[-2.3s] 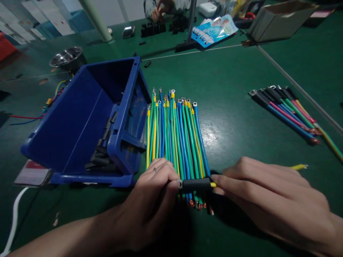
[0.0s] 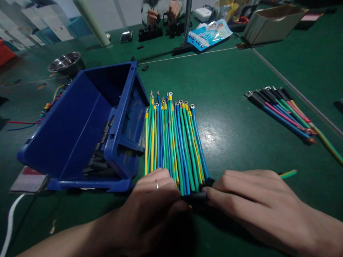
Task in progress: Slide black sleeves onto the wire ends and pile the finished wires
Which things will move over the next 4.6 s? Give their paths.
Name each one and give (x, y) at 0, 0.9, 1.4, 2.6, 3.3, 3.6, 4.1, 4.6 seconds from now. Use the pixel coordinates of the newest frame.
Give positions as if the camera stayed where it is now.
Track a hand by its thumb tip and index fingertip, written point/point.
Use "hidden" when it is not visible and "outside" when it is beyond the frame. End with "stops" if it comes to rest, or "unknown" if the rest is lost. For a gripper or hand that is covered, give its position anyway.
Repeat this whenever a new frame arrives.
yellow-green wire with black sleeve: (230, 191) (233, 181) (231, 179) (227, 173) (223, 172) (225, 165) (225, 167) (220, 167)
left hand: (182, 205)/(174, 220) (181, 192)/(183, 201) (180, 193)/(182, 201) (176, 192)/(180, 201) (174, 203)/(180, 213) (179, 190)/(183, 199) (174, 186)/(179, 202) (175, 186)/(179, 203)
right hand: (225, 200)/(211, 200) (217, 187)/(207, 181) (213, 189)/(206, 177) (219, 179)/(219, 177) (217, 174)/(223, 174) (232, 164)/(234, 167) (222, 171)/(226, 171) (221, 167)/(229, 169)

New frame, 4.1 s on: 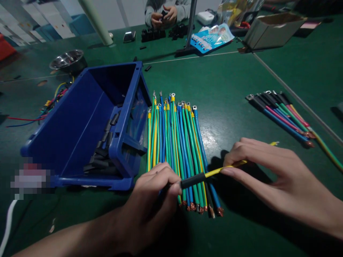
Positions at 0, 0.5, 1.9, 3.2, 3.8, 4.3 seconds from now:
yellow-green wire with black sleeve: (228, 168) (222, 168) (234, 145) (232, 134) (236, 129) (251, 127)
left hand: (177, 186)/(182, 201) (179, 186)/(182, 202) (196, 212)/(197, 168) (192, 209)/(198, 169) (195, 211)/(198, 169) (195, 210)/(197, 169)
right hand: (224, 172)/(228, 172) (223, 168)/(230, 170) (227, 149)/(219, 143) (235, 140)/(231, 138) (239, 138)/(229, 129) (253, 134)/(258, 139)

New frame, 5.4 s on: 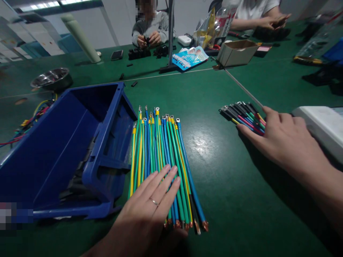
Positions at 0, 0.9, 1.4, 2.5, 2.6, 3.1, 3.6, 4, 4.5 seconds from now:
yellow-green wire with black sleeve: (260, 140) (255, 141) (251, 141) stops
left hand: (183, 229)/(181, 181) (186, 234)/(181, 181) (187, 235)/(180, 181) (184, 236)/(177, 179) (183, 233)/(178, 180) (184, 238)/(170, 177) (181, 234)/(181, 195) (179, 233)/(179, 198) (181, 244)/(185, 209)
right hand: (240, 127)/(265, 110) (224, 149)/(223, 116) (196, 231)/(177, 168) (188, 237)/(171, 174) (188, 236)/(170, 175) (190, 239)/(170, 177) (191, 237)/(172, 178) (190, 229)/(172, 179) (189, 231)/(173, 180)

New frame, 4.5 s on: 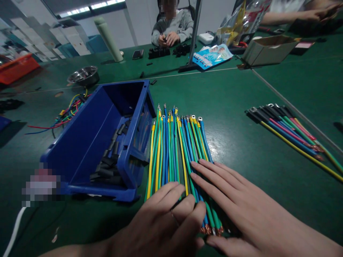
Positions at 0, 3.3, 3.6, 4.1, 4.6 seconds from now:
yellow-green wire with ring terminal: hidden (258, 185) (261, 187) (258, 188) (260, 192)
right hand: (207, 231)/(192, 178) (252, 155)/(231, 149) (236, 155)/(218, 156) (235, 155)/(220, 151) (237, 157)/(221, 153)

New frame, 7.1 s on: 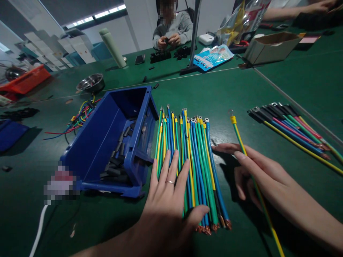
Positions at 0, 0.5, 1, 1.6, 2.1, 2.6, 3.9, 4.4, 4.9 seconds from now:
yellow-green wire with ring terminal: (255, 183) (250, 183) (257, 185) (260, 184) (241, 185) (231, 182) (235, 179) (256, 170) (246, 181)
left hand: (198, 201)/(189, 162) (209, 213)/(204, 171) (222, 226)/(213, 177) (227, 255)/(214, 178) (217, 240)/(208, 175) (221, 244)/(200, 173) (196, 198)/(190, 161) (189, 235)/(206, 213) unknown
right hand: (232, 153)/(218, 146) (230, 156)/(216, 147) (228, 165)/(211, 155) (231, 166)/(212, 155) (216, 177)/(199, 155) (211, 177)/(193, 156) (216, 174)/(199, 151) (236, 168)/(222, 156) (241, 183)/(232, 182)

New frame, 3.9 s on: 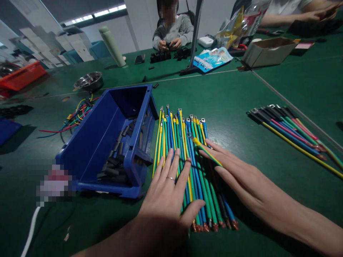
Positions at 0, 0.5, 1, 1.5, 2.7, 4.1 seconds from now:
yellow-green wire with ring terminal: (236, 180) (257, 170) (247, 181) (241, 179) (245, 185) (244, 186)
left hand: (196, 199)/(190, 161) (191, 237)/(208, 214) unknown
right hand: (216, 174)/(199, 152) (237, 169)/(223, 156) (242, 183)/(233, 183) (232, 185)/(226, 181) (230, 189)/(230, 192) (231, 189)/(228, 192)

